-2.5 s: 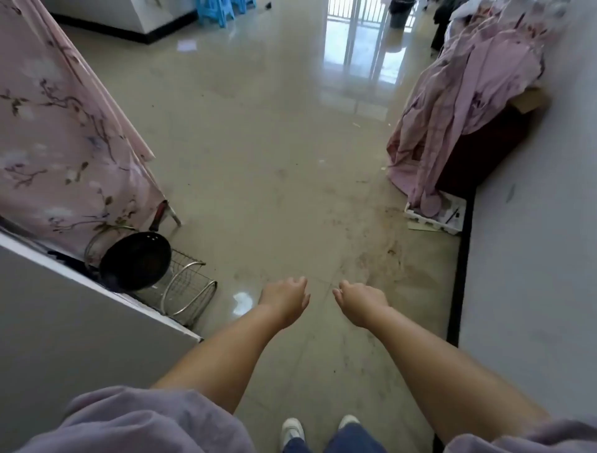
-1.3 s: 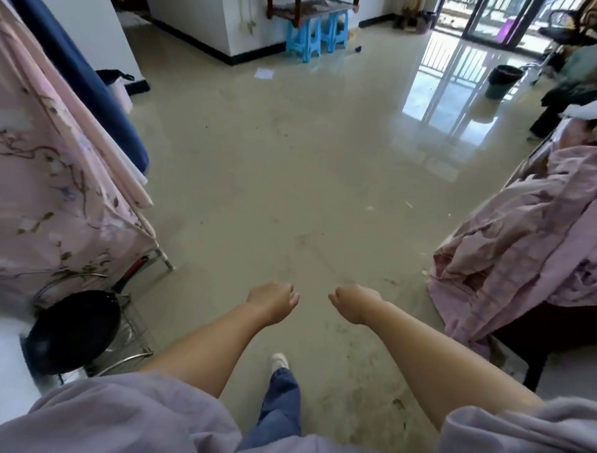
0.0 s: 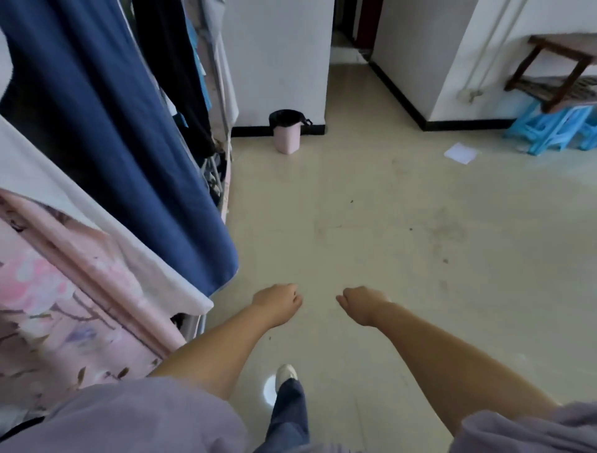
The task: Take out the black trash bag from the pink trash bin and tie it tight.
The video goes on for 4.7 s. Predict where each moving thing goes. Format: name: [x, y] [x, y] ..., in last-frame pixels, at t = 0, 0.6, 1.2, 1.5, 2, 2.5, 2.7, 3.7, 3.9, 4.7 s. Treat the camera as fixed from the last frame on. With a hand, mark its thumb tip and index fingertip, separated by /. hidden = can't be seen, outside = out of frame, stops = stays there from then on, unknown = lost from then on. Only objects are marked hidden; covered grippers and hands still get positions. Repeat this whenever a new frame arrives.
left hand: [296, 293]/[289, 301] [291, 155]/[285, 163] [289, 106]/[285, 114] [284, 84]/[280, 91] [286, 78]/[283, 85] [276, 111]/[277, 114] [276, 122]/[278, 127] [270, 123]/[277, 128] [270, 124]/[272, 125] [271, 130]/[272, 129]
right hand: [338, 293]/[347, 299] [324, 158]/[331, 166] [314, 107]/[319, 115] [310, 91]/[315, 99] [309, 78]/[313, 85] [300, 109]/[302, 113] [299, 119]/[300, 125] [298, 119]/[298, 119] stops

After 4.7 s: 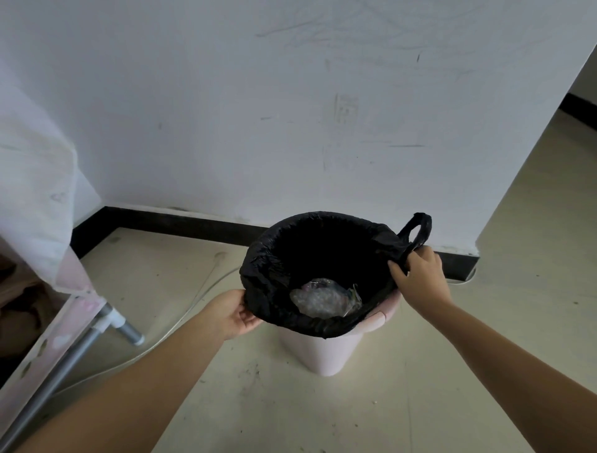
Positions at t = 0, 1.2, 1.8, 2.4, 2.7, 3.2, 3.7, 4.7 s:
black trash bag: [324, 274] [304, 293] [310, 302] [311, 305] [316, 311] [318, 313] [317, 324] [309, 311]
left hand: [254, 299]/[262, 295] [289, 254]/[296, 254] [246, 273]/[244, 279] [290, 244]/[297, 240] [304, 261]/[331, 244] [294, 274]/[303, 275] [342, 308]/[335, 262] [270, 275]/[250, 243]
right hand: [391, 262]/[400, 265] [290, 289]/[282, 251] [338, 287]/[329, 290] [316, 260]/[306, 251] [334, 268]/[327, 274] [345, 297]/[326, 293] [337, 265]/[327, 266] [315, 257]/[315, 252]

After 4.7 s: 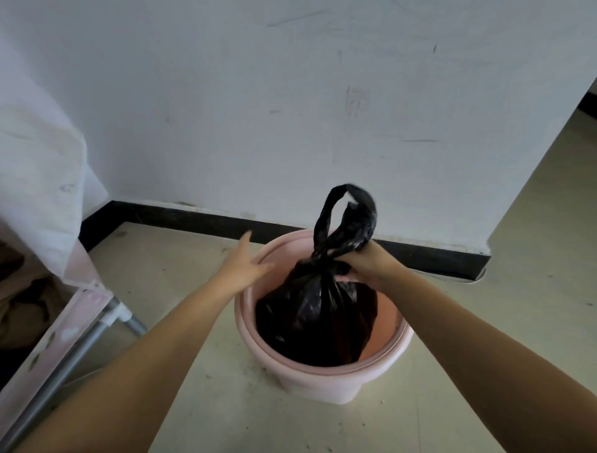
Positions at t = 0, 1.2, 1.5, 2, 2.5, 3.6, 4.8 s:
black trash bag: [319, 308] [391, 306] [373, 360] [365, 368] [370, 356] [366, 362] [364, 361]
pink trash bin: [323, 341] [287, 251] [287, 253] [285, 248] stops
left hand: [278, 271]/[258, 238] [257, 257]/[239, 257] [256, 267]/[261, 280] [339, 296]/[361, 300] [307, 219]/[317, 215] [383, 253]/[405, 241] [353, 274]/[361, 287]
right hand: [325, 253]/[325, 248] [392, 231]/[392, 232] [375, 310]/[374, 304] [365, 309]/[355, 285] [405, 230]/[403, 234] [346, 273]/[363, 296] [374, 275]/[365, 264]

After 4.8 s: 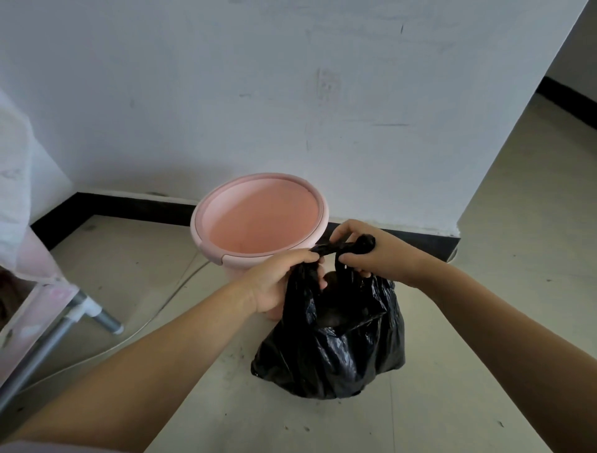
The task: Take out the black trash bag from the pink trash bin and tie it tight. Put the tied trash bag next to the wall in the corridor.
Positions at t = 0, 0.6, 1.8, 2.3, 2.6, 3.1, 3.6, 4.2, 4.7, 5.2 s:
black trash bag: [333, 341] [330, 349] [328, 363] [328, 362] [332, 370] [338, 360] [347, 346] hidden hidden hidden
left hand: [322, 256]/[329, 268] [298, 263]/[304, 255] [329, 285]/[334, 282] [337, 269]/[336, 271] [341, 291]/[332, 308] [352, 323]/[339, 336] [339, 226]/[307, 254] unknown
right hand: [343, 257]/[334, 246] [347, 239]/[353, 261] [327, 280]/[318, 288] [341, 272]/[347, 281] [344, 298]/[353, 307] [365, 334]/[371, 337] [381, 237]/[389, 257] unknown

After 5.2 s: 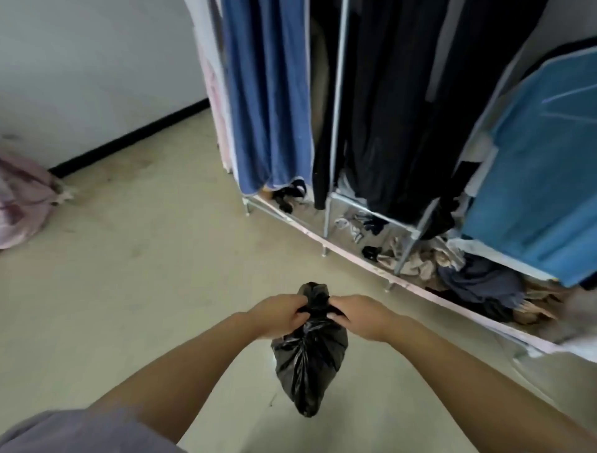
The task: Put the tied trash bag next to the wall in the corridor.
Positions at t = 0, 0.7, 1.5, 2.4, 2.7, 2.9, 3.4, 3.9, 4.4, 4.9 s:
black trash bag: [310, 355] [61, 321] [62, 179] [94, 102] [99, 86] [102, 74] [137, 61] [170, 49] [193, 42] [210, 39]
left hand: [305, 311]/[297, 312] [52, 275]/[48, 281] [54, 156]/[48, 158] [90, 86]/[86, 88] [100, 72]/[100, 75] [105, 61]/[106, 65] [139, 45]/[137, 50] [170, 34]/[169, 37] [195, 29]/[194, 33] [209, 35]/[209, 38]
right hand: [326, 312]/[335, 313] [79, 264]/[89, 261] [72, 153]/[79, 153] [100, 85]/[104, 84] [104, 69]/[109, 69] [109, 57]/[111, 58] [143, 42]/[145, 44] [175, 34]/[178, 39] [199, 27]/[199, 28] [209, 30]/[210, 28]

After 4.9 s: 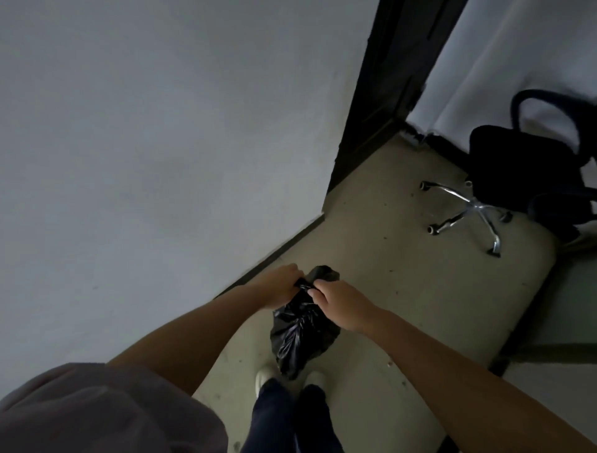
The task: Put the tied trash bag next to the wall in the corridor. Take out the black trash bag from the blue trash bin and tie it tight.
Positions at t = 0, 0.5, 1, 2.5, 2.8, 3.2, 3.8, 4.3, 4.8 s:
black trash bag: [304, 327] [290, 264] [289, 262] [283, 352] hidden hidden hidden hidden hidden
left hand: [300, 282]/[298, 285] [262, 222]/[265, 218] [251, 212]/[245, 219] outside outside unknown
right hand: [310, 289]/[320, 301] [295, 242]/[299, 249] [296, 264]/[300, 268] [130, 414]/[137, 406] outside outside unknown

